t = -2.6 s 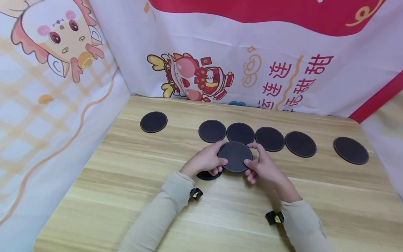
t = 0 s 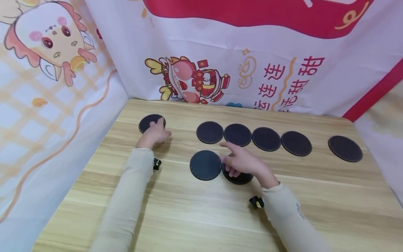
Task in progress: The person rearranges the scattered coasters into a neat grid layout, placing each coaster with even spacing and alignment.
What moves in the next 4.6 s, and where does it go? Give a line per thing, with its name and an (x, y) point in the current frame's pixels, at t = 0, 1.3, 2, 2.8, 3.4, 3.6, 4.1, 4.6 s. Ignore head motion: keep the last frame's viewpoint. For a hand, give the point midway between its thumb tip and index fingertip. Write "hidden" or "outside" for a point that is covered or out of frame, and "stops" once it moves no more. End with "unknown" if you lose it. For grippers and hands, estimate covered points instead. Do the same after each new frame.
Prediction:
round black coaster: (152, 124) (165, 133) (172, 127) (185, 119) (197, 118) (204, 120) (220, 127) (242, 137)
left hand: (166, 125) (153, 130) (157, 125) (169, 118) (183, 117) (189, 117) (205, 122) (227, 131)
right hand: (217, 150) (173, 133) (182, 125) (194, 116) (206, 115) (212, 117) (228, 124) (251, 135)

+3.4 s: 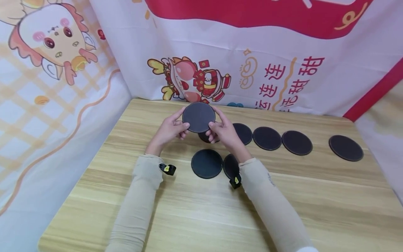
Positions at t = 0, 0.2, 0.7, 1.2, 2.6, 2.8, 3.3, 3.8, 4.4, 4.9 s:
round black coaster: (198, 117) (205, 119) (220, 125) (242, 135) (274, 168) stops
round black coaster: (346, 148) (346, 148) (346, 148) (346, 148) (346, 148) (346, 148) (346, 148) (346, 148) (346, 148) (344, 156)
left hand: (185, 116) (190, 116) (206, 121) (227, 130) (257, 163) (257, 163) (258, 167) (258, 166) (275, 164) (330, 158)
right hand: (208, 114) (213, 116) (229, 123) (251, 134) (281, 165) (280, 165) (280, 165) (281, 164) (336, 159) (359, 162)

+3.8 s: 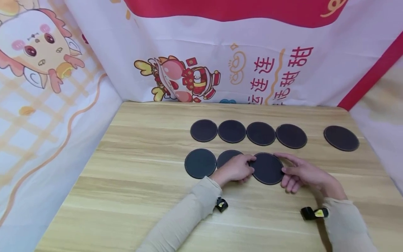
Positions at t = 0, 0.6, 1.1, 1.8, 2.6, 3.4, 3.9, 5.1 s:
round black coaster: (341, 138) (341, 138) (339, 148) (344, 147) (327, 142) (304, 153) (305, 164) (303, 170)
left hand: (252, 164) (268, 160) (325, 151) (330, 144) (305, 139) (288, 152) (290, 164) (295, 188)
right hand: (275, 160) (331, 151) (354, 153) (353, 148) (334, 141) (311, 152) (310, 162) (311, 168)

